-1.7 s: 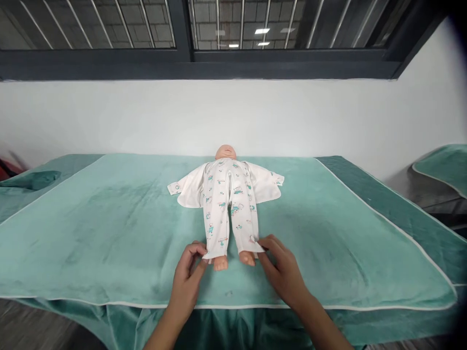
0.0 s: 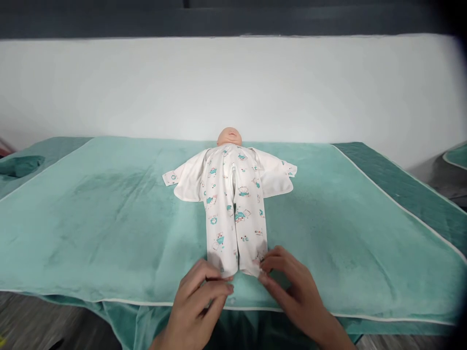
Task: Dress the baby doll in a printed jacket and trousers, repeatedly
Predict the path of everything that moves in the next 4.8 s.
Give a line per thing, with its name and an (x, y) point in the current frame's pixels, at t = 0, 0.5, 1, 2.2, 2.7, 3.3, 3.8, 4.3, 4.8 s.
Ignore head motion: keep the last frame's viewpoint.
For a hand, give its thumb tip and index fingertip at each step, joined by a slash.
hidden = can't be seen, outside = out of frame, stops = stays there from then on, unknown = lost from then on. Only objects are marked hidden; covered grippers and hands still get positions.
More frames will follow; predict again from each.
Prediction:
white printed baby trousers: (234, 206) (233, 205) (237, 205) (236, 218) stops
left hand: (221, 290)/(232, 292) (211, 197)/(214, 189) (219, 197)/(217, 185) (184, 196)/(183, 189) (183, 192)/(175, 185) (195, 177)/(194, 178) (236, 193)/(240, 188) (210, 197)/(216, 189) (205, 204)/(210, 202)
right hand: (265, 275)/(264, 275) (252, 199)/(247, 193) (250, 203)/(247, 203) (282, 180)/(287, 185) (246, 187)/(254, 186) (263, 160)/(258, 164) (239, 170)/(233, 161) (209, 163)/(214, 159) (231, 146)/(232, 153)

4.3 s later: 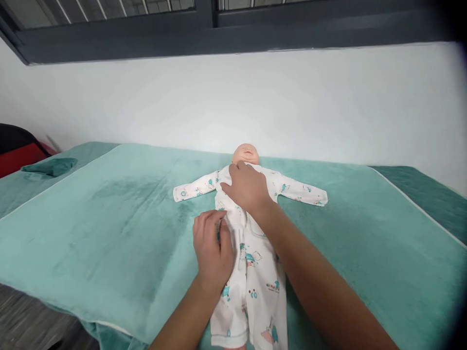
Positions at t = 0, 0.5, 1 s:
left hand: (221, 225)/(229, 216) (215, 230)/(220, 228) (212, 219)/(217, 224)
right hand: (224, 181)/(230, 177) (250, 164)/(251, 172) (261, 167)/(264, 162)

